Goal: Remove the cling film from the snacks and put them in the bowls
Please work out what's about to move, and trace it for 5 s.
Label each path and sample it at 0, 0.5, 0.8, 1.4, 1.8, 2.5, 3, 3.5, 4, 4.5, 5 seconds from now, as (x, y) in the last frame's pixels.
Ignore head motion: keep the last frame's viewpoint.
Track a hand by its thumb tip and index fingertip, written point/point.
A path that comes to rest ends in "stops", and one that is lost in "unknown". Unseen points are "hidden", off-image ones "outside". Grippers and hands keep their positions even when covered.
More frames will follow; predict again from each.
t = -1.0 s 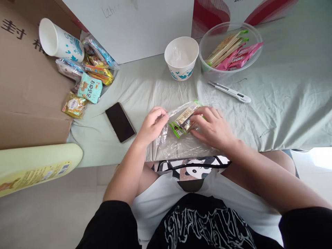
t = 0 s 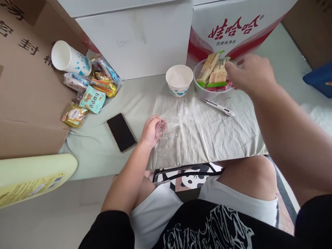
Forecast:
clear cling film sheet: (169, 135) (178, 144) (179, 121) (181, 116) (180, 120) (186, 143) (180, 143) (182, 126) (186, 138) (186, 136) (183, 124)
left hand: (162, 120)/(159, 123) (181, 134)/(174, 137) (148, 110)/(144, 111) (163, 123)/(165, 125) (153, 117)/(152, 119) (165, 125)/(166, 118) (163, 120)/(166, 109) (173, 127)/(179, 125) (174, 127)/(175, 116) (178, 128)/(172, 113) (180, 126)/(178, 125)

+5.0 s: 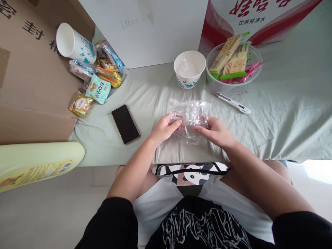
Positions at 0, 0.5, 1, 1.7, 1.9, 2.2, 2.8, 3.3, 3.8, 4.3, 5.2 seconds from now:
clear cling film sheet: (189, 119) (190, 129) (204, 118) hidden hidden hidden hidden hidden hidden hidden hidden
teal and red snack packets: (98, 89) (98, 89) (98, 89) (98, 89) (98, 89) (98, 89) (94, 92) (117, 88) (181, 113) (177, 114) (179, 113)
clear cling film sheet: hidden hidden hidden hidden hidden hidden (88, 94) (110, 91) (181, 113) (179, 112) (180, 110)
white utility knife: (232, 102) (232, 102) (232, 102) (232, 102) (232, 102) (232, 102) (232, 102) (232, 102) (232, 102) (207, 108) (192, 113)
left hand: (186, 122)/(184, 120) (179, 119)/(177, 124) (202, 124)/(197, 115) (189, 79)/(194, 75) (192, 68)/(196, 67) (171, 104)/(172, 106) (96, 118)/(90, 119) (97, 114)/(92, 116) (180, 119)/(176, 111) (173, 112)/(163, 101) (179, 120)/(177, 109)
right hand: (194, 127)/(196, 125) (204, 120)/(204, 126) (203, 126)/(207, 125) (227, 105)/(220, 112) (228, 104)/(222, 112) (212, 116)/(211, 120) (103, 103)/(99, 100) (111, 89)/(113, 85) (205, 118)/(204, 113) (206, 108)/(203, 113) (191, 112)/(191, 114)

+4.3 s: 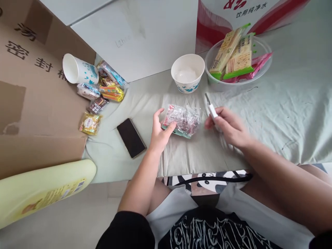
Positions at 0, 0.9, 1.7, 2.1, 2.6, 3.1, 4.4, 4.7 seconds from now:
teal and red snack packets: (181, 121) (183, 121) (158, 111) (169, 115) (191, 128) (189, 131) (237, 100) (231, 86)
clear cling film sheet: (183, 120) (184, 118) (159, 109) (171, 111) (176, 125) (180, 130) (172, 118) (171, 123)
white utility knife: (213, 113) (197, 121) (201, 120) (218, 100) stops
left hand: (177, 121)/(165, 109) (184, 127)/(181, 116) (156, 112)/(147, 112) (168, 118)/(159, 112) (161, 118)/(155, 113) (169, 123)/(168, 127) (134, 113)/(137, 120) (137, 113)/(138, 118)
right hand: (212, 114)/(210, 118) (196, 121)/(197, 120) (201, 122)/(201, 117) (209, 119)/(202, 111) (206, 121)/(201, 114) (207, 134)/(201, 133) (235, 103)/(239, 88) unknown

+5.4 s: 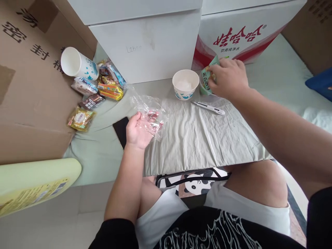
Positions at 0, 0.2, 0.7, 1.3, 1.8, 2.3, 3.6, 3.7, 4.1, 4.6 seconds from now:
teal and red snack packets: (210, 77) (218, 76) stops
clear cling film sheet: (148, 113) (152, 125) (187, 144) (184, 126) (184, 125) (184, 124) (189, 125) (190, 127) (190, 137) (187, 141)
left hand: (141, 112)/(142, 120) (138, 120)/(148, 128) (161, 122)/(163, 134) (171, 121)/(166, 116) (153, 113)/(148, 113) (158, 124)/(158, 122) (185, 133)/(186, 130) (182, 130)/(184, 127) (174, 124)/(179, 135) (172, 117)/(177, 129)
right hand: (208, 80)/(207, 71) (199, 97)/(200, 85) (204, 127)/(204, 130) (219, 111)/(214, 107) (222, 110)/(224, 105) (211, 117)/(209, 117) (195, 128)/(193, 125) (199, 125)/(197, 126) (213, 120)/(206, 134) (203, 136)/(199, 143)

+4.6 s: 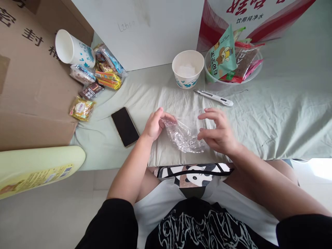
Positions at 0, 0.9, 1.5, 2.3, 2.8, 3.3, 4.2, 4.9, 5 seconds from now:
clear cling film sheet: (184, 136) (189, 125) (194, 113) hidden hidden hidden hidden hidden hidden
yellow snack packets: (109, 80) (109, 80) (109, 80) (109, 80) (109, 80) (109, 80) (170, 116) (170, 112) (171, 111)
clear cling film sheet: hidden hidden hidden hidden hidden (69, 88) (150, 121) (169, 104) (168, 104)
left hand: (168, 109)/(173, 121) (179, 121)/(177, 119) (173, 115)/(170, 111) (187, 64)/(191, 57) (177, 88)/(182, 88) (114, 128)/(111, 129) (146, 125)/(145, 126) (170, 115)/(155, 96) (169, 115)/(160, 98)
right hand: (203, 130)/(197, 138) (198, 125)/(198, 118) (200, 118)/(205, 111) (209, 109)/(204, 111) (207, 115)/(205, 117) (135, 105)/(133, 102) (176, 123)/(174, 115) (213, 109)/(213, 96) (213, 108)/(213, 99)

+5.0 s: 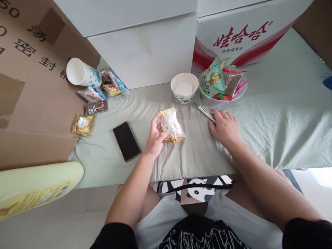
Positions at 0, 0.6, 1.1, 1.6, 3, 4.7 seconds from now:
yellow snack packets: (172, 126) (174, 125) (166, 124) (184, 140) (193, 134) (266, 71)
clear cling film sheet: (171, 124) (174, 125) (168, 122) (189, 140) (183, 140) (199, 120)
white utility knife: (207, 114) (197, 125) (205, 121) (211, 123) stops
left hand: (170, 130)/(161, 114) (178, 131)/(163, 115) (170, 127)/(152, 112) (178, 137)/(176, 136) (163, 121)/(162, 131) (149, 116)/(146, 126)
right hand: (211, 122)/(210, 113) (198, 130)/(198, 127) (210, 126)/(207, 121) (203, 137)/(196, 138) (200, 137)/(196, 142) (245, 78)/(249, 72)

